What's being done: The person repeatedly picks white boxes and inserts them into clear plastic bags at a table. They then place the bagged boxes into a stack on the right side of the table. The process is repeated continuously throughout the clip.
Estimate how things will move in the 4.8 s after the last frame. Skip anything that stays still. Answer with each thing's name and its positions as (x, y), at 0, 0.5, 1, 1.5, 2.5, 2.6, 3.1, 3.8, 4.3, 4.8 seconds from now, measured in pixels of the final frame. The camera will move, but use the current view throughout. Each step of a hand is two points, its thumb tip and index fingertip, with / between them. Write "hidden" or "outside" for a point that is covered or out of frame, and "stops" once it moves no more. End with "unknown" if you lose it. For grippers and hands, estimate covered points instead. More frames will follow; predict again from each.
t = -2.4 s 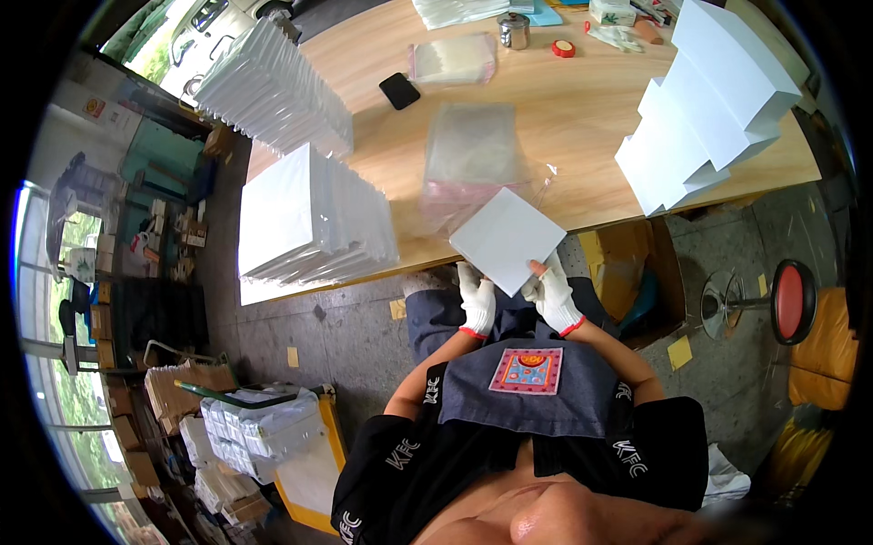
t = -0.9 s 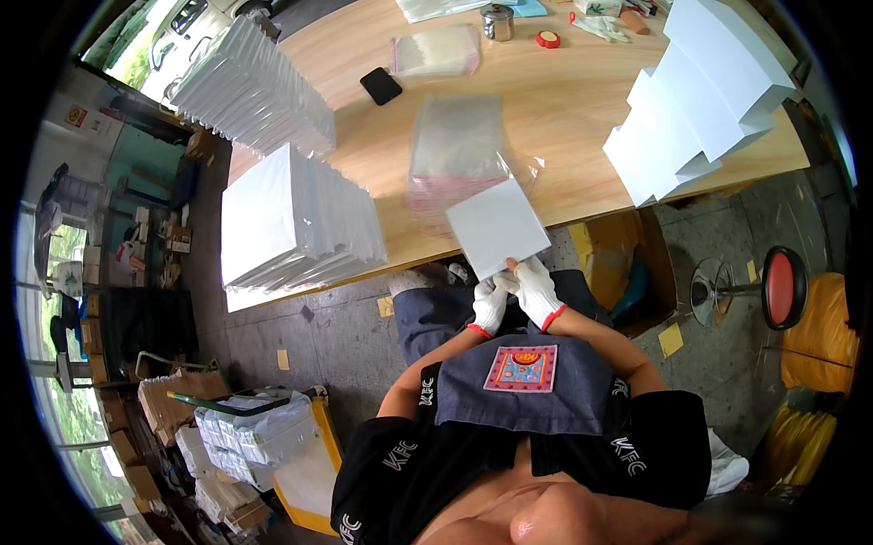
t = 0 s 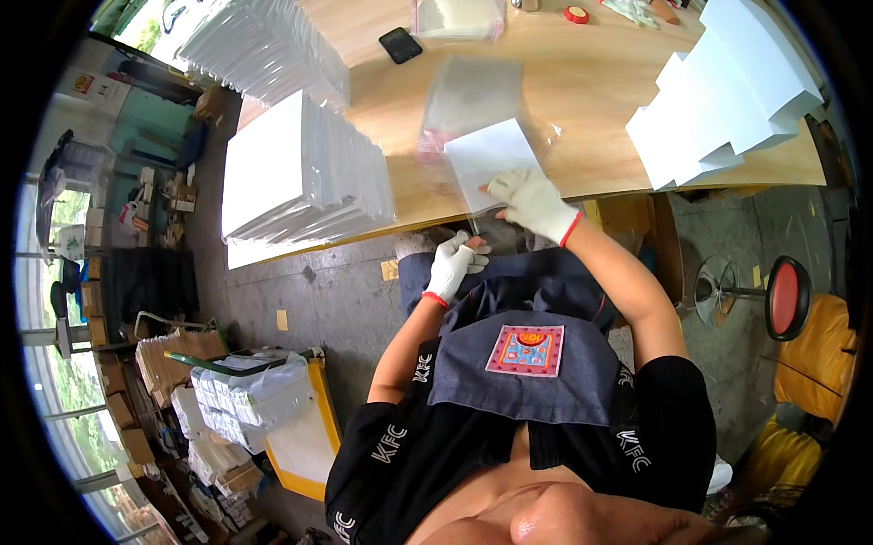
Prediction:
white square box: (492, 163) (493, 167) (493, 167) (495, 169) (503, 202) (504, 201) (271, 130) (276, 152) stops
clear plastic bag: (495, 174) (500, 185) (504, 206) (499, 184) (503, 205) (504, 202) (262, 143) (271, 158) stops
left hand: (474, 238)/(481, 243) (475, 249)/(481, 256) (454, 264)/(452, 251) (478, 234)/(475, 229) (457, 228)/(467, 230) (470, 231)/(470, 230) (233, 218)/(206, 188) (224, 234)/(232, 181) (257, 235)/(233, 194) (296, 219)/(235, 201)
right hand: (502, 211)/(491, 197) (537, 238)/(540, 236) (613, 295)/(617, 297) (546, 211)/(533, 199) (565, 204)/(550, 216) (558, 205)/(548, 216) (374, 137)/(381, 140) (319, 62)/(319, 86) (346, 81)/(333, 73) (312, 64)/(302, 82)

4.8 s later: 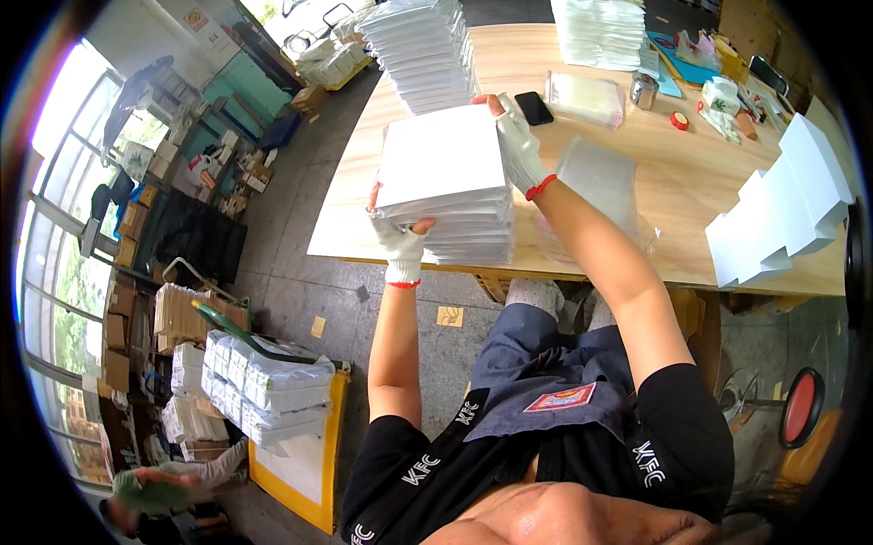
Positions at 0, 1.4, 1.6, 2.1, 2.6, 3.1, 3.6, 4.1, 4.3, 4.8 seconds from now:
white square box: (439, 158) (459, 147) stops
clear plastic bag: (439, 161) (456, 149) stops
white square box: (814, 169) (814, 169) (814, 169) (817, 159) (819, 190) (612, 301) (571, 330) (606, 306) (622, 302) (656, 301)
left hand: (436, 225)/(375, 185) (552, 421)/(585, 375) (623, 337)/(635, 305) (606, 309)/(615, 289) (635, 287)/(640, 270) (597, 278)/(613, 277) (586, 305)/(597, 311) (602, 285)/(595, 281) (617, 272)/(605, 256) (582, 268)/(588, 251)

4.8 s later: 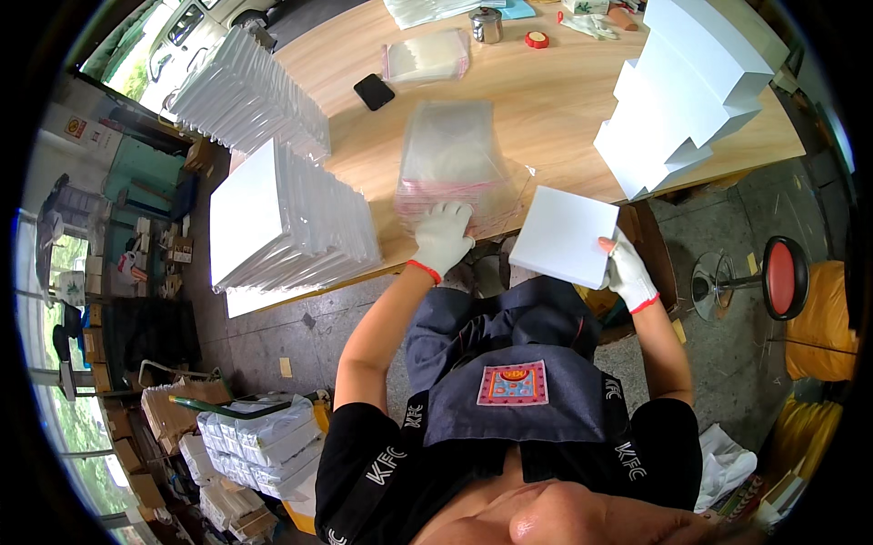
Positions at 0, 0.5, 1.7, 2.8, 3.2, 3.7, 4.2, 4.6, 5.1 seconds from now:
white square box: (563, 237) (498, 259) (511, 222) (474, 247) (492, 244) (474, 204) stops
clear plastic bag: (449, 157) (449, 157) (447, 169) (459, 224) (487, 231) (478, 214) (473, 212) (477, 214) (481, 221)
left hand: (467, 234)/(466, 215) (448, 231)/(452, 216) (452, 235)/(447, 238) (464, 261)/(467, 255) (486, 278)/(490, 272) (495, 275)/(500, 279) (459, 274)/(465, 279) (455, 280)/(462, 282) (446, 280)/(448, 281)
right hand: (599, 239)/(593, 219) (531, 251)/(524, 237) (543, 231)/(544, 217) (506, 253)/(508, 247) (513, 268)/(516, 259) (512, 241)/(499, 230) (498, 229)/(491, 215) (468, 282)/(475, 276) (622, 257)/(624, 258)

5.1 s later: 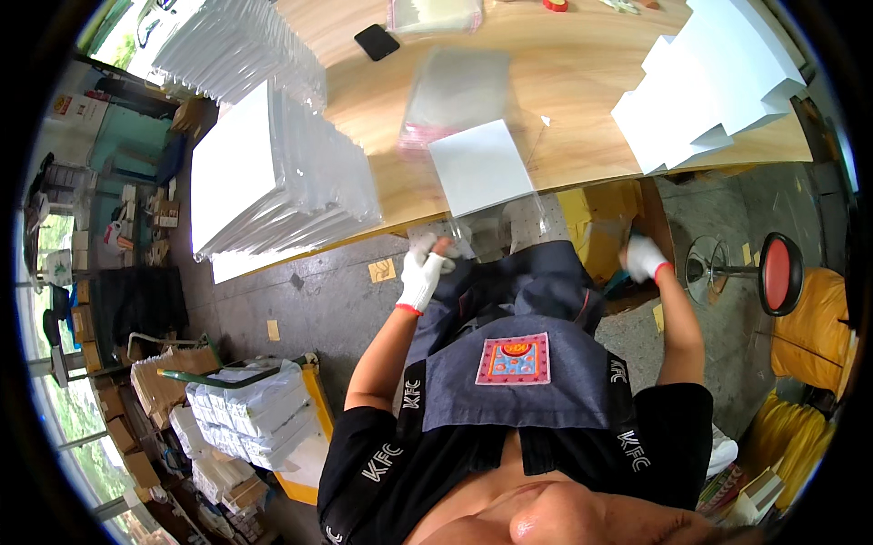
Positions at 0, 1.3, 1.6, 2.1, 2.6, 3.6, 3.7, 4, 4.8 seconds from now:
white square box: (480, 168) (481, 194) (436, 161) (218, 165) (211, 173) stops
clear plastic bag: (486, 183) (481, 196) (437, 162) (219, 168) (211, 176) stops
white square box: (742, 38) (742, 38) (742, 38) (742, 38) (742, 38) (742, 42) (743, 47) (743, 94) (506, 275)
left hand: (447, 244)/(449, 245) (447, 227)/(452, 229) (400, 247)/(382, 231) (188, 240)/(195, 223) (382, 271)/(373, 258) (440, 253)/(441, 237) (442, 252)/(443, 236) (515, 208)/(517, 180) (483, 254)/(527, 239)
right hand: (627, 229)/(628, 231) (530, 201)/(523, 209) (506, 191)/(494, 182) (265, 152)/(322, 173) (763, 65)/(779, 56) (791, 89)/(772, 87) (790, 92)/(771, 88) (786, 148)/(773, 119) (530, 269)/(506, 262)

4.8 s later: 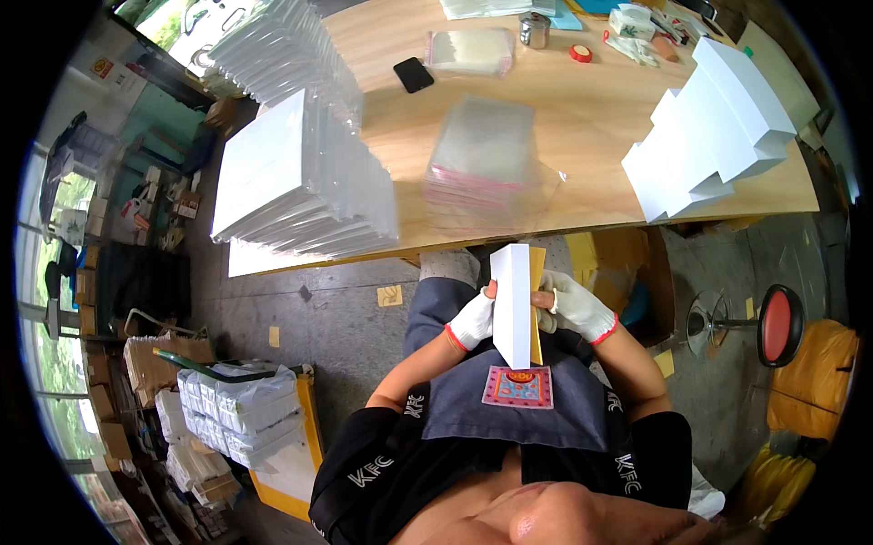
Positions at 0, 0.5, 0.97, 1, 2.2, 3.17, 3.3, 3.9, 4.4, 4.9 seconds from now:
white square box: (510, 304) (527, 289) (565, 269) (569, 266) (530, 236) (523, 233) (525, 232) (519, 235) (517, 236) (501, 243)
clear plastic bag: (482, 153) (482, 153) (482, 153) (482, 153) (482, 153) (474, 161) (475, 162) (474, 167) (473, 188) (478, 224)
yellow paper sheet: (537, 305) (614, 280) hidden hidden hidden hidden hidden hidden hidden hidden
left hand: (491, 282)/(533, 274) (503, 271)/(518, 269) (554, 240)/(538, 224) (553, 236)/(538, 219) (470, 230)/(477, 214) (458, 231)/(467, 220) (461, 228)/(469, 217) (458, 237)/(465, 224) (466, 250)/(465, 252) (474, 263)/(469, 253)
right hand: (532, 297)/(511, 290) (631, 274)/(643, 275) (600, 273)/(595, 246) (602, 272)/(598, 244) (564, 237)/(560, 222) (556, 240)/(553, 224) (554, 241)/(554, 224) (550, 244)/(548, 228) (546, 248)/(548, 231) (533, 252)/(533, 238)

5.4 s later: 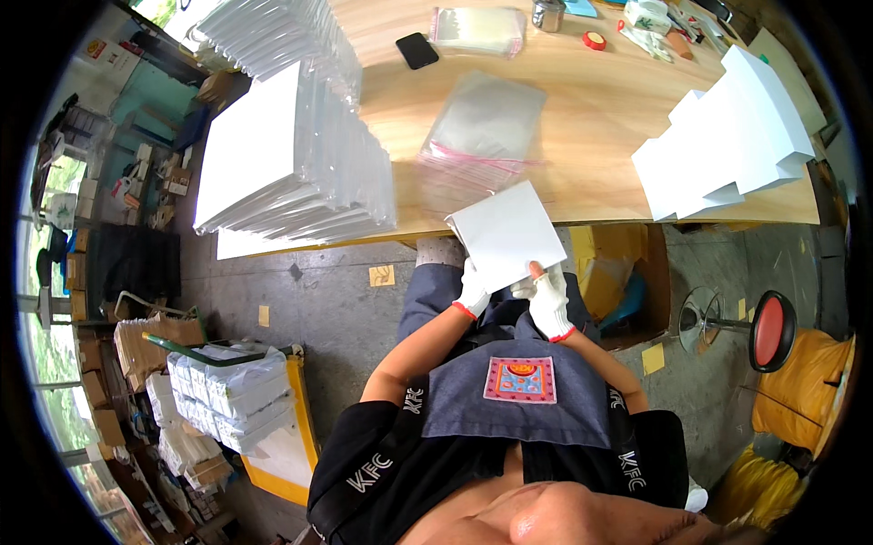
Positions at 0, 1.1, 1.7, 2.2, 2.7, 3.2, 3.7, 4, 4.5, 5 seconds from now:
white square box: (506, 236) (503, 185) (503, 185) (503, 185) (504, 211) (504, 219) (405, 118) (247, 134) stops
clear plastic bag: (499, 225) (505, 195) (507, 197) (506, 202) (503, 218) (503, 221) (407, 121) (248, 137) (240, 135) (240, 135)
left hand: (480, 255)/(487, 248) (492, 258)/(495, 257) (470, 255)/(478, 260) (473, 239)/(477, 235) (468, 261)/(467, 258) (466, 247)/(467, 247) (335, 240)/(304, 222) (195, 204)/(197, 201) (335, 275)/(326, 264) (435, 272)/(432, 254)
right hand: (533, 262)/(535, 250) (528, 252)/(516, 254) (489, 273)/(488, 260) (593, 261)/(600, 246) (549, 250)/(553, 245) (560, 221)/(552, 232) (494, 153)/(481, 146) (280, 137)/(336, 154) (672, 156)/(680, 136) (782, 154)/(791, 142)

